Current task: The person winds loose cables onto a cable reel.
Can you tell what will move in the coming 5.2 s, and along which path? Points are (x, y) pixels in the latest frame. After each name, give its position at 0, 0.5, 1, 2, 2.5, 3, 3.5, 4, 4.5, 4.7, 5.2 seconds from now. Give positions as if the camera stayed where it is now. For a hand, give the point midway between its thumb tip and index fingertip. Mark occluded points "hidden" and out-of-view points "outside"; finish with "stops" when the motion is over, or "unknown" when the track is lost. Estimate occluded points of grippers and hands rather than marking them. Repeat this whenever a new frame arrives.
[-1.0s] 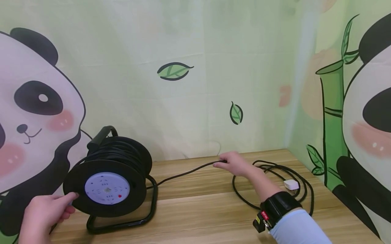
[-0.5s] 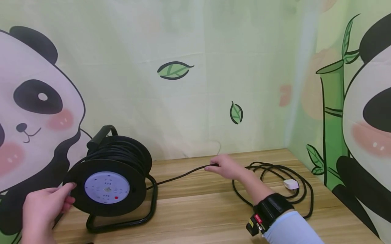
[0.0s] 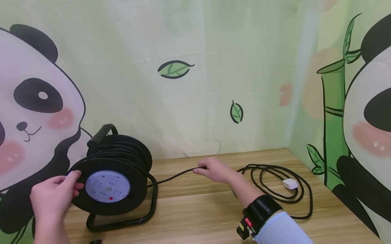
black power cable with white plug: (264, 179) (261, 182) (256, 184) (249, 185) (249, 185) (246, 182) (237, 187) (240, 183) (249, 183) (250, 181) (251, 180)
left hand: (86, 172) (96, 166) (109, 166) (131, 170) (135, 173) (137, 176) stops
right hand: (198, 168) (187, 170) (176, 174) (159, 185) (161, 186) (181, 177) (201, 164) (223, 155) (239, 149) (245, 146) (251, 143)

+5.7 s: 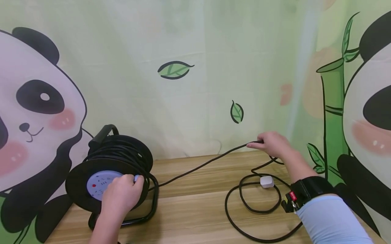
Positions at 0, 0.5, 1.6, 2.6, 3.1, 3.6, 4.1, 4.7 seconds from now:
black power cable with white plug: (250, 180) (250, 180) (243, 184) (238, 186) (234, 187) (230, 187) (225, 188) (219, 191)
left hand: (140, 179) (142, 183) (144, 191) (133, 206) (125, 210) (117, 210) (108, 210) (95, 206)
right hand: (248, 145) (243, 148) (229, 158) (214, 162) (208, 164) (202, 166) (194, 168) (183, 172)

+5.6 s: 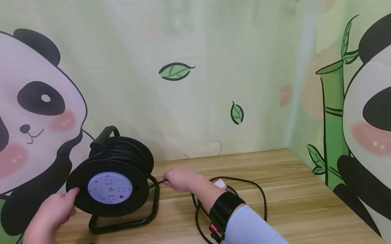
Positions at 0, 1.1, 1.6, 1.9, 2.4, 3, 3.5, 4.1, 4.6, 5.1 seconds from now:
black power cable with white plug: (215, 193) (220, 193) (226, 190) (229, 185) (235, 182) (248, 177) (245, 175) (252, 181) (256, 182) (256, 182)
right hand: (167, 179) (213, 162) (225, 155) (224, 152) (223, 152) (236, 151) (250, 150) (259, 142) (259, 143) (257, 146)

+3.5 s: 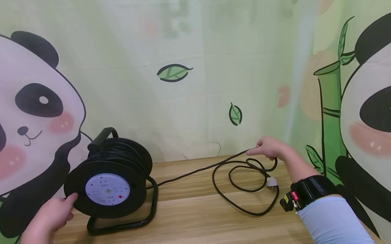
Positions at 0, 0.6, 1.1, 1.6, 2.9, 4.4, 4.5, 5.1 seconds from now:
black power cable with white plug: (243, 176) (251, 182) (255, 183) (255, 183) (249, 185) (243, 189) (243, 189) (235, 190)
left hand: (81, 198) (81, 197) (80, 196) (80, 194) (83, 175) (113, 168) (116, 168) (135, 169)
right hand: (248, 151) (258, 143) (257, 144) (255, 147) (242, 152) (225, 158) (223, 158) (211, 164)

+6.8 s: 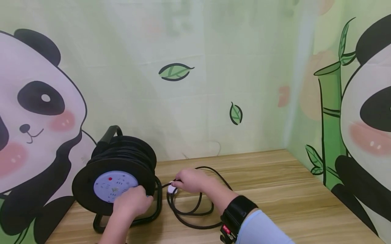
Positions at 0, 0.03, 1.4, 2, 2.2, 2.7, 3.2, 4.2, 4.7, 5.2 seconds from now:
black power cable with white plug: (197, 197) (195, 197) (197, 194) (228, 183) (233, 182) (241, 178) (241, 179) (234, 183) (226, 184) (219, 186)
left hand: (150, 192) (150, 192) (148, 192) (147, 193) (147, 194) (147, 194) (146, 194) (137, 205) (127, 209) (115, 210)
right hand: (176, 181) (176, 182) (201, 171) (230, 157) (235, 155) (248, 151) (248, 151) (236, 157) (226, 159) (218, 161)

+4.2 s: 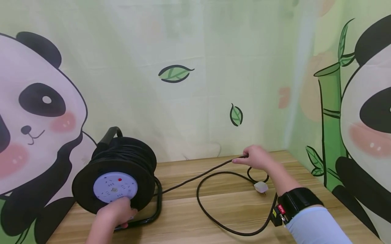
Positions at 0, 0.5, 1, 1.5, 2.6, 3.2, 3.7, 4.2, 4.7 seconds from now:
black power cable with white plug: (233, 184) (226, 185) (219, 187) (212, 189) (195, 190) (183, 190) (176, 191) (175, 191) (182, 189)
left hand: (137, 206) (126, 210) (115, 211) (104, 208) (89, 197) (87, 184) (98, 173) (102, 168) (101, 168)
right hand: (235, 158) (226, 160) (217, 162) (209, 167) (189, 172) (176, 176) (166, 181) (167, 186) (182, 184)

